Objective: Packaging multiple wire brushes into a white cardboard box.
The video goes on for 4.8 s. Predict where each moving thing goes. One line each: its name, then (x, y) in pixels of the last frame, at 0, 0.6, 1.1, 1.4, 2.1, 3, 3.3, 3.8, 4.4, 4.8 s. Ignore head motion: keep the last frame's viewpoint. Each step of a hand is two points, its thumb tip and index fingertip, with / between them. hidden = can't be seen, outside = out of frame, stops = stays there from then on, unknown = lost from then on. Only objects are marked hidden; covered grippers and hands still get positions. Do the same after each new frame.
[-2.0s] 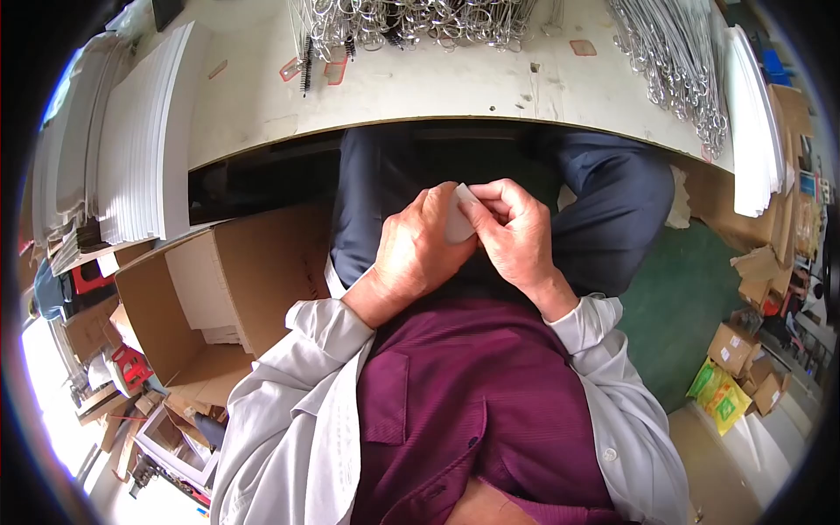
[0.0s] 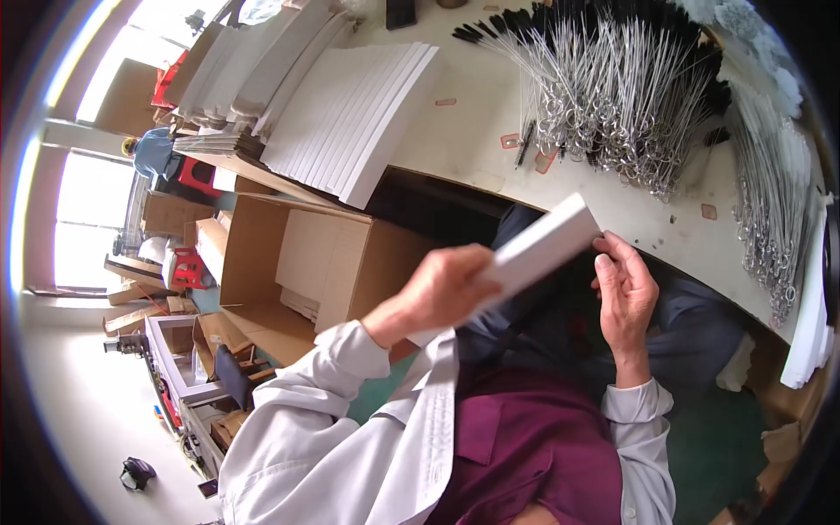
long white cardboard box: (509, 266) (407, 111) (386, 121) (397, 126) (397, 126) (397, 126) (397, 126) (397, 126) (397, 126) (410, 109)
long white cardboard box: hidden hidden hidden hidden (818, 301) (826, 280) (663, 217) (572, 245) (601, 180) (600, 177)
left hand: (497, 295)/(493, 274) (409, 122)/(397, 123) (382, 126)/(395, 90) (428, 133)/(437, 96) (564, 306)/(578, 290) (585, 322)/(589, 313) (637, 347)/(664, 324) (628, 290)/(646, 253) (418, 170)/(358, 144) (389, 171)/(372, 145)
right hand: (603, 258)/(605, 238) (651, 244)/(647, 238) (652, 245)/(652, 243) (763, 307)/(769, 302) (787, 352)/(807, 346) (798, 339)/(819, 332) (715, 339)/(737, 296) (659, 321)/(665, 276) (666, 288)/(677, 242) (657, 289)/(671, 245)

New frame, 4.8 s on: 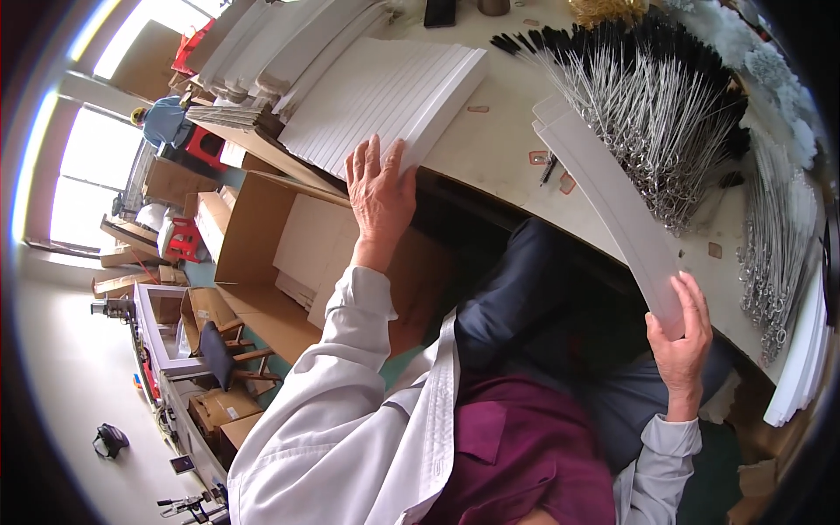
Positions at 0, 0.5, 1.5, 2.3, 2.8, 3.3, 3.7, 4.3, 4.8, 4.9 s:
long white cardboard box: (617, 203) (611, 215) (598, 263) (567, 278) (572, 279) (579, 285) (620, 284) (637, 256) (645, 239) (642, 246)
left hand: (411, 169)/(399, 140) (417, 157)/(406, 128) (620, 310)/(663, 277) (605, 303)/(638, 275) (599, 312)/(637, 283) (617, 318)/(646, 290) (605, 304)/(634, 265) (615, 272)/(644, 226) (637, 257)/(651, 218) (633, 261)/(648, 221)
right hand: (658, 317)/(676, 277) (649, 324)/(669, 284) (654, 336)/(674, 302) (645, 317)/(657, 309) (652, 325)/(642, 318) (635, 333)/(664, 294) (653, 336)/(682, 292) (671, 306)/(694, 265) (681, 288)/(694, 251) (679, 291)/(692, 255)

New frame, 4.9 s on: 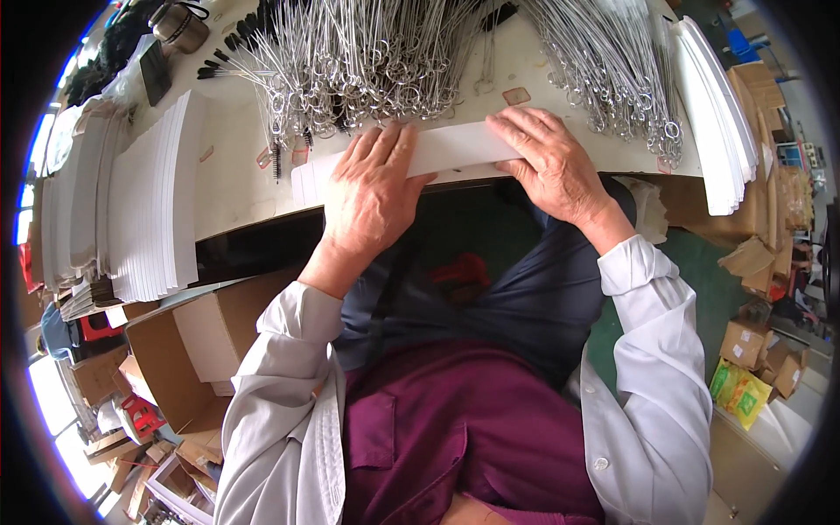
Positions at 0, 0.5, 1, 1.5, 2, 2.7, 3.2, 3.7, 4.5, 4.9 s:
long white cardboard box: (425, 151) (441, 162) (439, 196) (396, 251) (412, 267) (423, 270) (422, 274) (428, 278) (423, 279) (419, 276)
left hand: (425, 173)/(412, 124) (383, 198)/(385, 146) (349, 235)/(344, 186) (424, 267)/(408, 210) (428, 283)/(412, 231) (446, 278)/(433, 243) (449, 278)/(424, 241) (449, 280)/(425, 242) (441, 285)/(422, 254) (435, 281)/(418, 249)
right hand: (506, 162)/(493, 118) (491, 183)/(493, 127) (536, 187)/(530, 150) (474, 231)/(483, 191) (459, 249)/(454, 237) (438, 268)/(439, 257) (440, 267)/(439, 249) (436, 262)/(435, 253) (439, 267)/(438, 252) (424, 282)/(426, 243)

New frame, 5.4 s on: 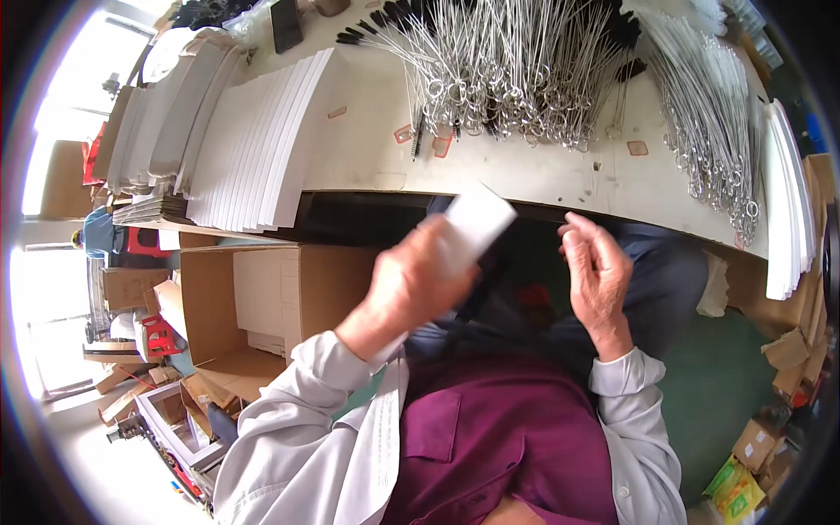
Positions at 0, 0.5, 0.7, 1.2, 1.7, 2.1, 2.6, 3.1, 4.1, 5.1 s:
long white cardboard box: (446, 256) (351, 180) (349, 168) stops
bunch of black-bristled wire brushes: hidden hidden hidden hidden (397, 41) (381, 52) (293, 36) (210, 33) (706, 205) (720, 228)
left hand: (465, 265)/(442, 223) (376, 104)/(348, 110) (404, 134)/(399, 124) (411, 118)/(403, 124) (421, 88)/(414, 93) (397, 103)/(396, 109) (168, 66)/(205, 50) (65, 156)/(75, 106) (592, 242)/(593, 256) (729, 183)/(711, 164)
right hand: (568, 233)/(571, 216) (594, 187)/(596, 180) (596, 187)/(597, 180) (568, 174)/(568, 165) (429, 114)/(423, 88) (437, 100)/(440, 63) (436, 99)/(441, 66) (436, 121)/(437, 99) (719, 200)/(698, 170) (719, 223)/(705, 207)

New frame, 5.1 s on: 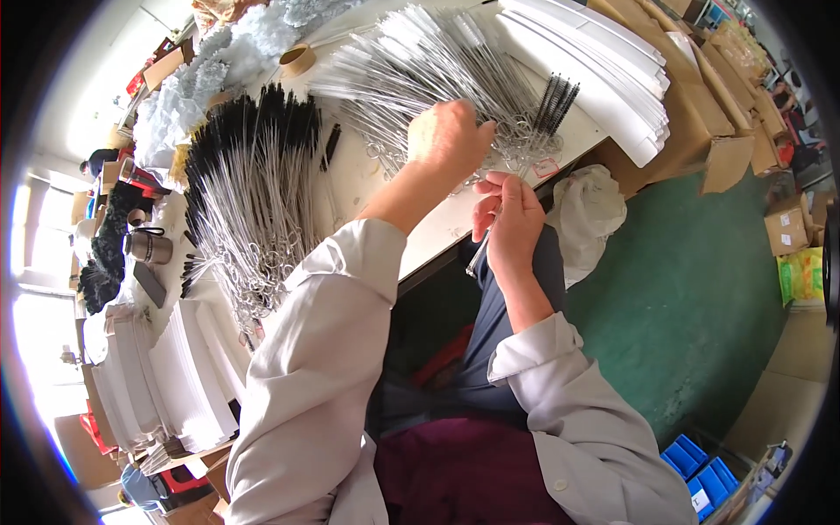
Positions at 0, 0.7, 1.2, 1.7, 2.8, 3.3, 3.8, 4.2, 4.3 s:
long white cardboard box: (228, 361) (228, 361) (228, 361) (228, 361) (228, 361) (228, 361) (243, 370) (213, 379) (207, 387)
bunch of black-bristled wire brushes: (518, 177) (521, 175) (468, 106) (445, 107) (357, 308) (369, 315) (364, 325) (361, 348) (355, 368)
bunch of white-bristled wire brushes: (430, 98) (361, 107) (233, 109) (166, 246) (324, 307) (358, 311) (352, 321) (349, 345) (345, 367)
left hand: (493, 128)/(465, 132) (357, 122)/(354, 123) (149, 120)/(169, 103) (48, 254)/(66, 222) (245, 277)/(247, 281) (274, 341)/(258, 329) (271, 381)/(251, 392) (235, 393)/(241, 376) (215, 384)/(219, 366)
right hand: (511, 176)/(487, 177) (513, 176)/(487, 177) (457, 92)/(442, 101) (436, 95)/(420, 114) (366, 318)/(365, 338) (371, 325)/(370, 332) (368, 331)/(370, 342) (364, 353)/(371, 365) (361, 375)/(370, 384)

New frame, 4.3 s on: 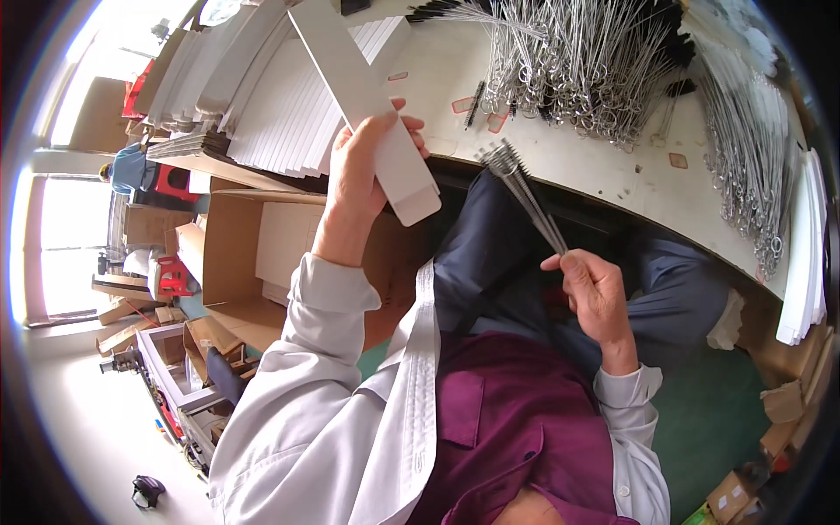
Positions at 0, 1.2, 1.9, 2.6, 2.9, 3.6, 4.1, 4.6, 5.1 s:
long white cardboard box: (365, 108) (438, 134) (492, 160) (493, 250) (493, 257) (496, 257) (491, 256) (494, 266) (501, 278)
bunch of black-bristled wire brushes: (558, 243) (528, 224) (560, 239) (592, 253) (592, 256) (588, 269) (579, 265) hidden hidden
bunch of white-bristled wire brushes: (549, 232) (531, 227) (560, 243) (587, 259) (588, 261) (584, 282) (573, 272) hidden hidden
left hand: (387, 113)/(401, 102) (472, 139)/(497, 147) (538, 188)/(563, 202) (526, 272)/(550, 229) (528, 272)/(545, 229) (524, 280)/(546, 240) (516, 280)/(541, 238) (524, 283)/(544, 244) (531, 292)/(539, 254)
right hand: (565, 255)/(547, 268) (531, 239)/(530, 252) (559, 237)/(565, 234) (598, 249)/(598, 242) (610, 250)/(603, 247) (608, 251)/(601, 255) (580, 269)/(585, 256) (583, 264)/(582, 263) (573, 271)/(581, 251)

